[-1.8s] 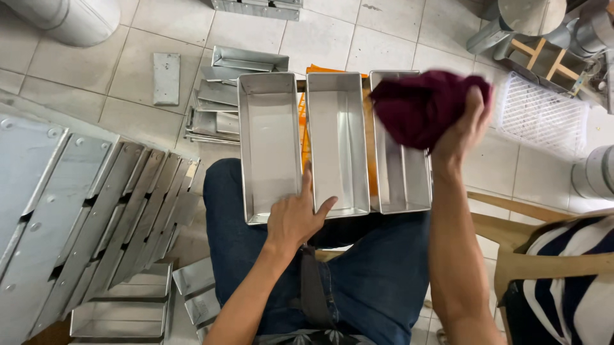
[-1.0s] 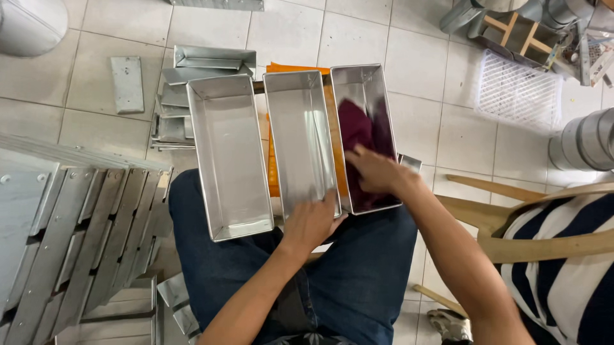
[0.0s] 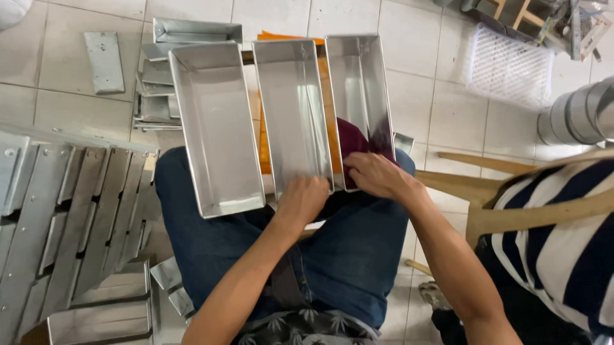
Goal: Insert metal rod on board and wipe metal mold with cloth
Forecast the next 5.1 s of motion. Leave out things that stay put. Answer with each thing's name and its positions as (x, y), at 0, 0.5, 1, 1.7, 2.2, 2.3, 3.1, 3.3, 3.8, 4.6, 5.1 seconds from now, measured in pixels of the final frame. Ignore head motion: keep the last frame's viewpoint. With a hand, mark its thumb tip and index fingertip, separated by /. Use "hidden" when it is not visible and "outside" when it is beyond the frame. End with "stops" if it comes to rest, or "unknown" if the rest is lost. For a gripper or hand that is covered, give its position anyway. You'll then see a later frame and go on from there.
maroon cloth: (355, 146) (351, 142) (320, 54) (327, 74) (366, 89) (355, 59) (384, 138) (375, 150) (347, 50) (358, 41) (370, 58)
right hand: (351, 178)/(344, 179) (358, 143)/(358, 138) (323, 51)/(325, 54) (323, 73)/(329, 75) (365, 97)/(370, 92) (359, 86)/(335, 72) (354, 178)/(373, 184) (369, 139)/(380, 149) (352, 62)/(343, 24) (354, 64)/(336, 27) (344, 104)/(333, 86)

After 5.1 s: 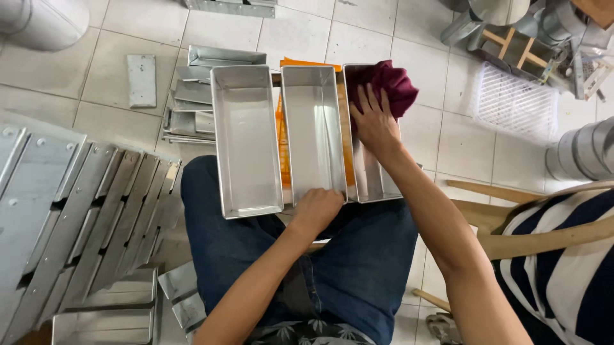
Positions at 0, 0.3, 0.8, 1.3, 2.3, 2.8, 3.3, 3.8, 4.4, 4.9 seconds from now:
maroon cloth: (386, 88) (371, 142) (247, 152) (249, 98) (254, 181) (256, 191) (252, 186) (213, 137) (211, 120) (223, 176)
left hand: (336, 208)/(333, 212) (358, 233)/(347, 208) (245, 158)/(232, 132) (269, 93)/(255, 86) (291, 169)/(272, 167) (272, 200)/(264, 204) (301, 227)/(273, 217) (250, 172)/(246, 163) (246, 143)/(233, 136) (264, 212)/(245, 218)
right hand: (360, 127)/(350, 110) (376, 140)/(373, 135) (327, 130)/(330, 104) (335, 134)/(336, 99) (339, 140)/(337, 103) (337, 138)/(336, 104) stops

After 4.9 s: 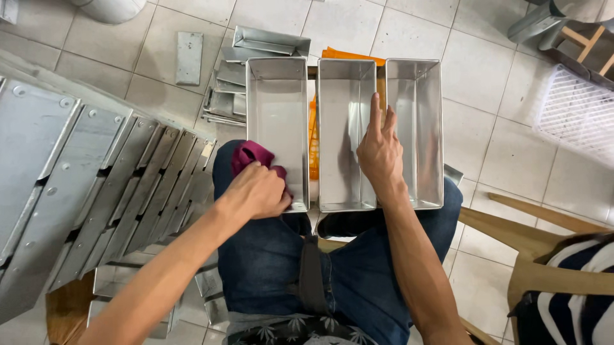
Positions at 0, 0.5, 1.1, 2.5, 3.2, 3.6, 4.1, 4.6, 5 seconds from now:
three-compartment metal loaf mold: (346, 135) (349, 136) (347, 133) (407, 85) (368, 100) (362, 103) (393, 116) (381, 121) (388, 92)
maroon cloth: (253, 161) (284, 66) (283, 69) (177, 40) (282, 49) (379, 61) (393, 70) (390, 91) (589, 79)
left hand: (289, 202)/(269, 205) (274, 89)/(279, 52) (275, 50)/(267, 71) (224, 81)/(229, 75) (274, 98)/(276, 66) (369, 110)/(386, 61) (392, 127)/(405, 82) (259, 137)/(238, 42) (291, 149)/(244, 76)
right hand: (374, 139)/(378, 102) (379, 144)/(381, 102) (378, 144)/(379, 102) (423, 107)/(463, 83) (378, 134)/(414, 112) (381, 134)/(395, 119) (400, 134)/(452, 58) (460, 69)/(470, 66) outside

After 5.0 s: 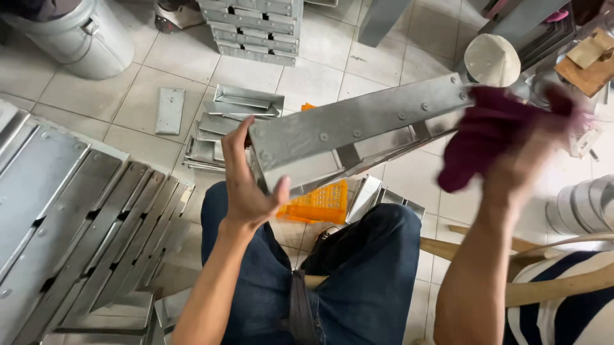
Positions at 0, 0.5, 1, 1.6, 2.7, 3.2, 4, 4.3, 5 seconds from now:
three-compartment metal loaf mold: (365, 139) (361, 142) (367, 136) (367, 151) (372, 146) (366, 150) (378, 145) (376, 148) (386, 157)
maroon cloth: (494, 129) (444, 119) (343, 155) (391, 122) (417, 118) (405, 145) (353, 162) (394, 149) (482, 126)
left hand: (291, 184)/(253, 127) (301, 222)/(261, 154) (306, 233)/(259, 163) (306, 245)/(269, 169) (308, 236)/(278, 156) (297, 236)/(264, 160) (304, 187)/(293, 155) (309, 228)/(278, 150) (300, 234)/(277, 156)
right hand: (523, 135)/(523, 117) (463, 106)/(444, 96) (291, 194)/(289, 167) (375, 97)/(393, 114) (397, 97)/(407, 115) (378, 115)/(392, 119) (266, 225)/(295, 212) (352, 154)/(384, 152) (465, 83)/(478, 97)

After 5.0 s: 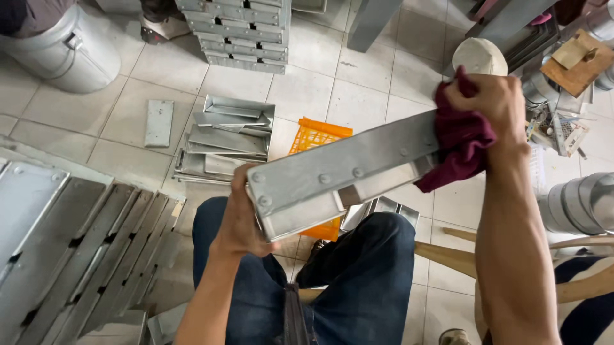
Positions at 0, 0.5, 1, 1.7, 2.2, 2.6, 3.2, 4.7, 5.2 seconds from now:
three-compartment metal loaf mold: (365, 171) (366, 162) (364, 169) (356, 163) (355, 162) (358, 165) (365, 158) (349, 163) (327, 190)
maroon cloth: (460, 134) (371, 181) (376, 180) (406, 159) (398, 159) (412, 163) (539, 119) (459, 196) (460, 188)
left hand: (281, 252)/(257, 172) (290, 241)/(262, 159) (288, 238)/(258, 163) (279, 238)/(251, 172) (280, 235)/(249, 160) (286, 226)/(258, 160) (282, 233)/(252, 156) (277, 225)/(271, 238) (288, 268)/(306, 287)
right hand: (443, 92)/(456, 105) (346, 180)/(373, 183) (364, 184)/(394, 188) (424, 92)/(461, 131) (406, 157)/(421, 162) (425, 150)/(446, 163) outside/(588, 81) (482, 149)/(459, 147) (528, 169)/(514, 183)

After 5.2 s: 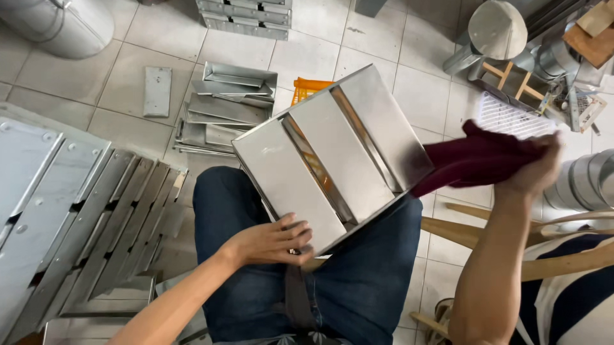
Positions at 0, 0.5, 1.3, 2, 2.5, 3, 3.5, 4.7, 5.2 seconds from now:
maroon cloth: (475, 158) (363, 153) (352, 169) (344, 168) (347, 153) (327, 144) (361, 186) (337, 125) (359, 178)
left hand: (293, 237)/(311, 256) (301, 245)/(319, 229) (278, 143)/(267, 129) (271, 142)/(265, 137) (272, 142)/(269, 130) (271, 140)/(268, 131) (299, 154)/(293, 134) (339, 128)/(342, 111) (364, 175)/(368, 165)
right hand: (552, 138)/(535, 153) (390, 144)/(386, 125) (355, 169)/(358, 142) (336, 179)/(343, 148) (336, 163)/(347, 129) (326, 183)/(306, 161) (385, 186)/(380, 179) (437, 154)/(424, 153) (425, 157)/(414, 156)

